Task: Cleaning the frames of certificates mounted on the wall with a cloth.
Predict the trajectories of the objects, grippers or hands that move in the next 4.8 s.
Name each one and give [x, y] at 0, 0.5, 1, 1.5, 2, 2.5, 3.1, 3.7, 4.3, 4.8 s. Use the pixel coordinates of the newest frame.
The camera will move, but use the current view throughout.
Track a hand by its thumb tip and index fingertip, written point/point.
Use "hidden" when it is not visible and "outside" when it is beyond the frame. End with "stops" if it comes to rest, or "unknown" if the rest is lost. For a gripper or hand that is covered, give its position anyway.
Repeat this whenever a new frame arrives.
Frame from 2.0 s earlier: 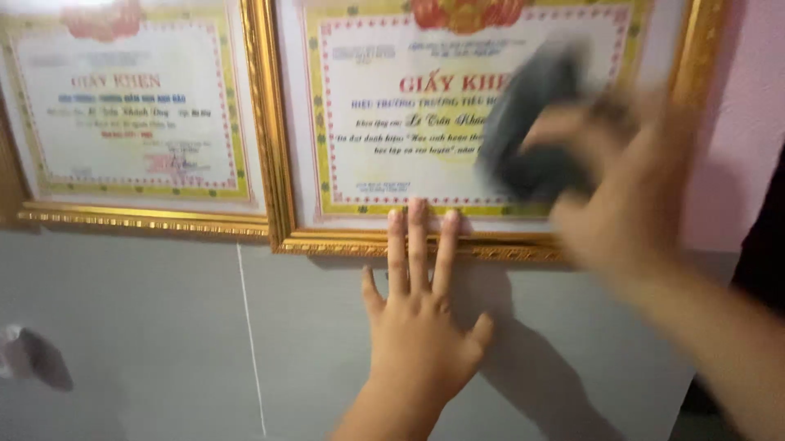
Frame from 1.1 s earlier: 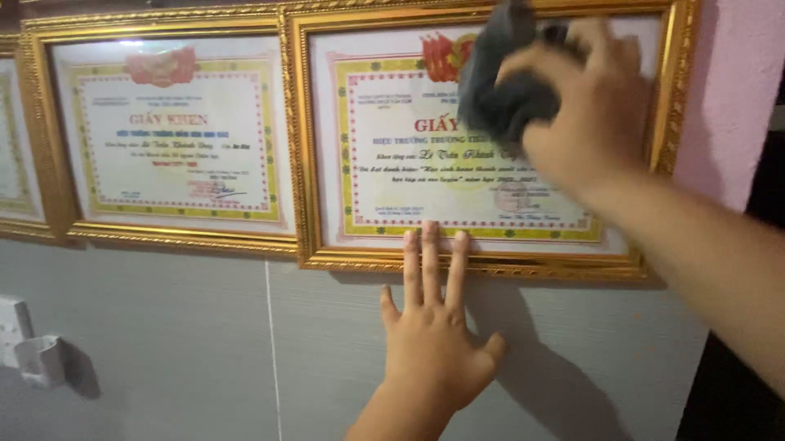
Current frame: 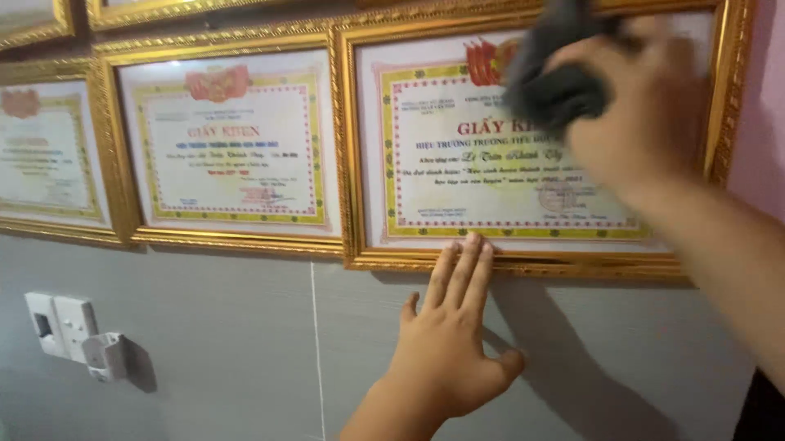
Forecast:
dark gray cloth: [562, 71] [619, 99] [588, 144] [595, 89] [375, 209] [612, 70] [629, 103] [637, 110] [614, 134] [513, 215]
left hand: [514, 361]/[479, 246] [502, 351]/[475, 239] [507, 345]/[472, 241] [490, 339]/[490, 237] [489, 334]/[468, 273] [503, 342]/[477, 239] [504, 334]/[479, 235] [504, 337]/[477, 232] [501, 338]/[475, 240] [501, 337]/[469, 244]
right hand: [568, 131]/[551, 99] [627, 152]/[616, 111] [606, 187]/[588, 151] [624, 138]/[604, 104] [402, 220]/[376, 206] [638, 114]/[611, 78] [675, 146]/[644, 118] [662, 161]/[636, 128] [640, 172]/[616, 140] [519, 253]/[503, 222]

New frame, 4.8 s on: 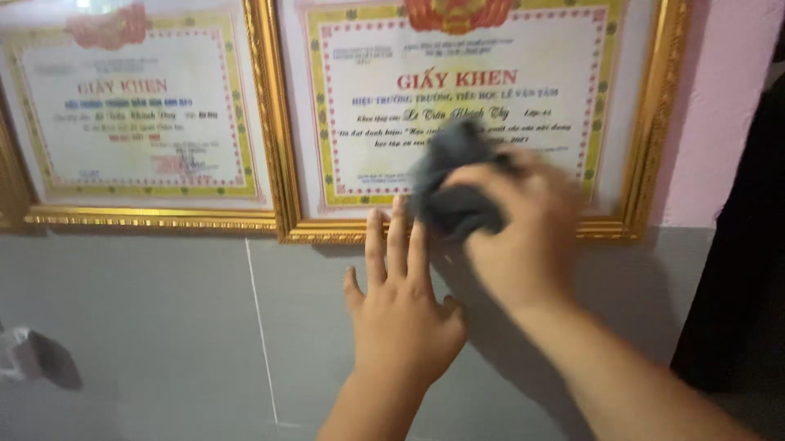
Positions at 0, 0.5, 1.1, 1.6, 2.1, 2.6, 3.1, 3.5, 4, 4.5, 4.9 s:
dark gray cloth: [459, 184] [409, 172] [401, 145] [495, 111] [599, 101] [493, 146] [480, 176] [508, 151] [578, 109] [584, 117] [527, 167]
right hand: [465, 223]/[448, 192] [425, 198]/[407, 175] [433, 196]/[402, 149] [521, 161]/[499, 115] [609, 157]/[597, 103] [519, 183]/[489, 146] [509, 214]/[477, 174] [544, 190]/[518, 147] [593, 160]/[576, 110] [594, 169]/[581, 122] [555, 214]/[525, 169]

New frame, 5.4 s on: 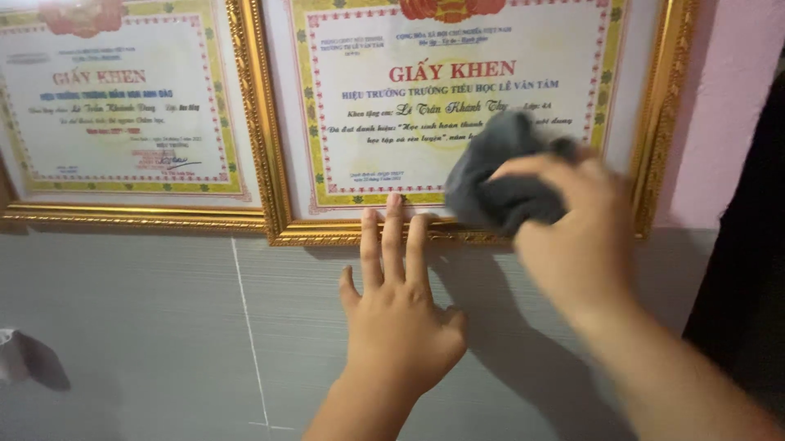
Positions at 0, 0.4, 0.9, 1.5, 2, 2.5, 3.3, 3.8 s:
dark gray cloth: [505, 178] [515, 151] [581, 110] [708, 101] [686, 103] [696, 88] outside outside
gold-framed certificate: [451, 92] [451, 92] [451, 92] [451, 92] [437, 71] [440, 62] [437, 73] [444, 62]
left hand: [457, 317]/[417, 208] [450, 323]/[416, 212] [453, 323]/[419, 205] [362, 201]/[323, 138] [253, 99]/[231, 117] [236, 80]/[242, 106] [242, 80]/[246, 107] [246, 81]/[251, 104]
right hand: [528, 217]/[501, 181] [538, 197]/[515, 154] [589, 170]/[577, 115] [667, 141]/[784, 38] [664, 121]/[690, 102] [673, 101]/[679, 106] outside/[777, 6] outside

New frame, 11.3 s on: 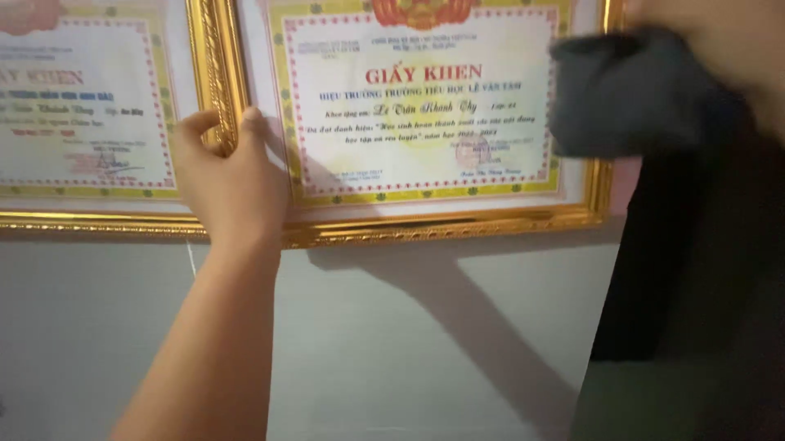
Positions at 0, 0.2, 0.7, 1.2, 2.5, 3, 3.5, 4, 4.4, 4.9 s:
dark gray cloth: [638, 96] [603, 188] [584, 206] [588, 213] [577, 220] [593, 99] [509, 186] [442, 171] [376, 43] [331, 51]
gold-framed certificate: [423, 93] [412, 101] [409, 111] [414, 110] [407, 113] stops
left hand: [250, 112]/[216, 116] [209, 135]/[215, 126] [211, 153]/[187, 151] [208, 134]/[203, 142] [221, 133]/[209, 119] [240, 139]/[183, 97] [337, 154]/[247, 92] [294, 167]/[247, 98] [291, 179]/[247, 115] [257, 187]/[224, 135]
right hand: [626, 16]/[631, 28] [604, 127]/[630, 94] [580, 136]/[606, 138] [591, 141]/[603, 146] [584, 158]/[606, 155] [638, 83]/[657, 77] [503, 219]/[521, 182] [459, 216]/[446, 177] [401, 83]/[403, 22] [357, 102]/[337, 51]

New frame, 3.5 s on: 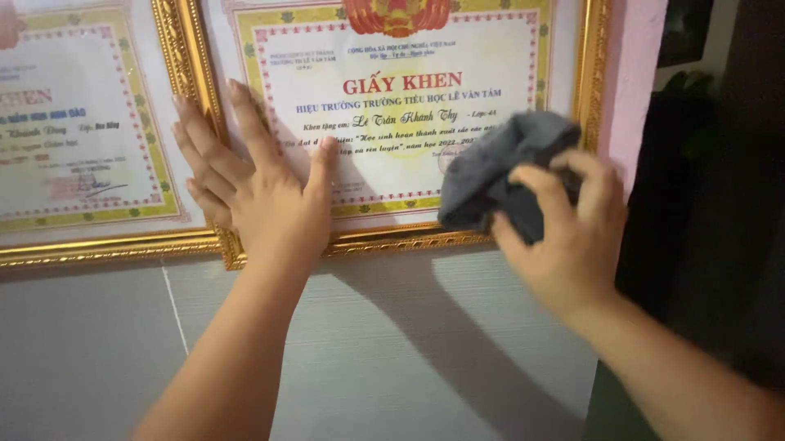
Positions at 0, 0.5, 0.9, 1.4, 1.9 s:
dark gray cloth: [509, 174] [440, 161] [367, 29] [319, 39] [440, 176]
left hand: [331, 148]/[233, 87] [287, 163]/[234, 93] [284, 176]/[235, 111] [250, 186]/[212, 133] [268, 203]/[214, 151]
right hand: [503, 208]/[522, 169] [460, 207]/[445, 167] [395, 71]/[394, 5] [349, 93]/[326, 39] [462, 197]/[453, 154]

